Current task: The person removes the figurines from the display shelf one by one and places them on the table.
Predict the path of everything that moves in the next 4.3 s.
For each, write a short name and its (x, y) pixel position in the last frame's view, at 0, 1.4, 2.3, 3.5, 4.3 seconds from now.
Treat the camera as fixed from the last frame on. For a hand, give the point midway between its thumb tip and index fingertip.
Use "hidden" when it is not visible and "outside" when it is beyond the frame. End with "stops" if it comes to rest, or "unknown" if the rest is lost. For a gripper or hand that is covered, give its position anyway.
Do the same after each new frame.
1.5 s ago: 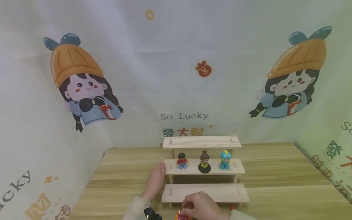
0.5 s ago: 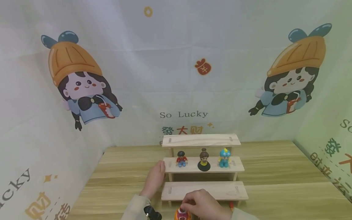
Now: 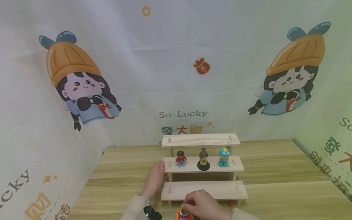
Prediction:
right hand: (178, 201) (207, 180) (222, 157) (216, 148) (219, 153)

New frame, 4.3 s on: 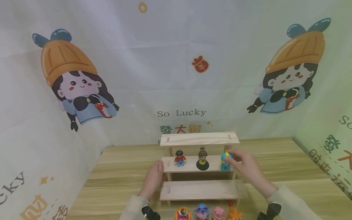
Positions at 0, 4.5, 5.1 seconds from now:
right hand: (218, 152) (230, 205) (225, 175)

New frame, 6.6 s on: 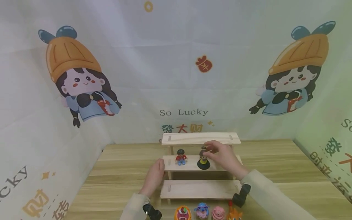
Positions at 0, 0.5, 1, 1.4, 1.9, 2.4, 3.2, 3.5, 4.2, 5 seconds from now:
girl figurine in yellow dress on black base: (203, 158) (204, 158) (203, 159) (203, 162) (203, 176) (204, 196) hidden hidden hidden hidden
right hand: (198, 146) (197, 147) (196, 147) (196, 151) (194, 161) (196, 179) (196, 213) (195, 216) (195, 216) (195, 213)

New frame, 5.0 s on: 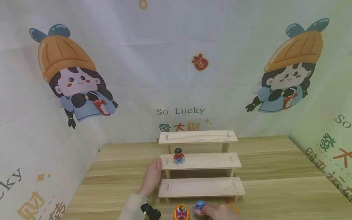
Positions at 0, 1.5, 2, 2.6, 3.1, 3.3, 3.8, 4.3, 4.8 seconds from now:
boy figurine in red jacket and blue trousers: (179, 156) (179, 156) (179, 156) (179, 157) (179, 157) (178, 157) (179, 157) (179, 160) (180, 172)
right hand: (193, 211) (183, 145) (176, 141) (173, 144) (172, 145) (171, 147) (170, 147) (170, 151) (171, 162)

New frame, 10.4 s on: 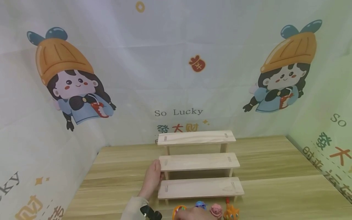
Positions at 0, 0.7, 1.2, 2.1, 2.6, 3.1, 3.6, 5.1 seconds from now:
right hand: (170, 217) outside outside outside outside outside outside (220, 173)

